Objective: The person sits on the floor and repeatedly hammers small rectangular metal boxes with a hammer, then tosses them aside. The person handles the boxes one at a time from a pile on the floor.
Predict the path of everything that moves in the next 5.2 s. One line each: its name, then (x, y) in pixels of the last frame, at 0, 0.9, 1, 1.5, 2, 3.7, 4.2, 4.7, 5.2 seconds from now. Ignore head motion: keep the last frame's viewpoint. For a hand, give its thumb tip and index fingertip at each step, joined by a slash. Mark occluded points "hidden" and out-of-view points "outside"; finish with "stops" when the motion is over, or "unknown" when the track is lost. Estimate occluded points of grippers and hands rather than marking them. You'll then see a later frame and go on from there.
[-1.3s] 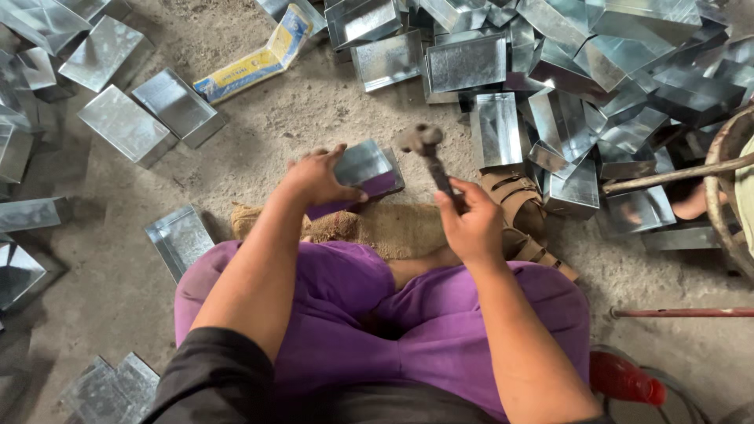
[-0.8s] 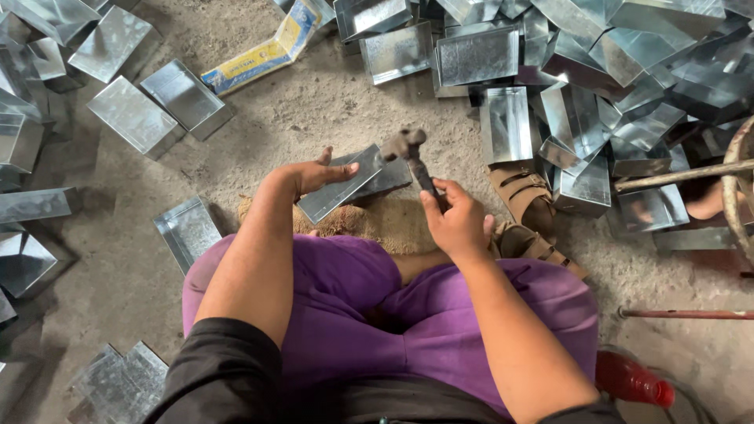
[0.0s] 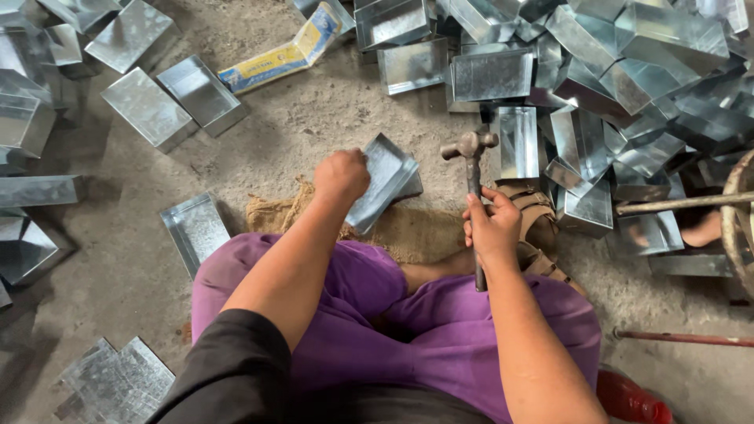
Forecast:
ball-peen hammer: (475, 194) (412, 222) (408, 225) (413, 231) (413, 231) (413, 231) (413, 231) (428, 226) (478, 191)
rectangular sheet-metal box: (377, 183) (386, 153) (386, 157) (413, 171) (727, 70) hidden hidden hidden hidden
rectangular sheet-metal box: (198, 234) (198, 234) (198, 234) (198, 234) (198, 234) (198, 234) (205, 258) (285, 193) (358, 191)
left hand: (361, 164)/(358, 161) (365, 148)/(341, 112) (368, 148)/(337, 111) (377, 143)/(369, 139) (382, 165)/(371, 148) (338, 175)/(322, 152) (218, 282)/(196, 274) (260, 176)/(250, 154) (340, 183)/(330, 175)
right hand: (469, 197)/(475, 187) (408, 229)/(409, 218) (409, 225)/(418, 201) (435, 207)/(433, 192) (708, 113)/(722, 104) unknown

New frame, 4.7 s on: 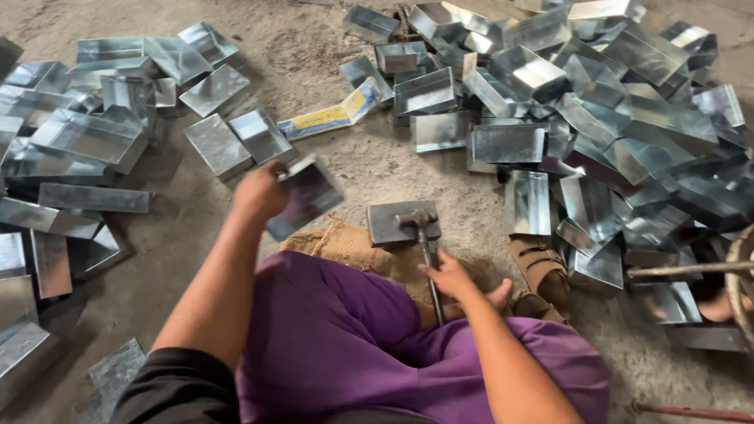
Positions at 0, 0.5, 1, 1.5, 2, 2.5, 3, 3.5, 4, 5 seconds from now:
ball-peen hammer: (426, 253) (466, 214) (429, 214) (426, 215) (472, 198) (450, 209) (461, 202) (498, 199) (454, 156) (451, 207)
rectangular sheet-metal box: (302, 196) (364, 206) (362, 198) (362, 197) (383, 192) (385, 192) (385, 189) (413, 185) (402, 189) (389, 193)
left hand: (284, 189)/(279, 171) (352, 206)/(345, 199) (357, 193)/(347, 192) (356, 193)/(347, 190) (379, 187)/(388, 178) (381, 187)/(389, 184) (384, 187)/(391, 182) (394, 194)/(400, 174) (389, 191)/(391, 181) (382, 189)/(397, 183)
right hand: (419, 263)/(434, 250) (461, 244)/(468, 228) (438, 240)/(442, 217) (437, 243)/(439, 218) (467, 231)/(485, 211) (454, 235)/(462, 216) (463, 235)/(472, 218) (492, 230)/(512, 214) (457, 197)/(467, 179) (453, 239)/(462, 221)

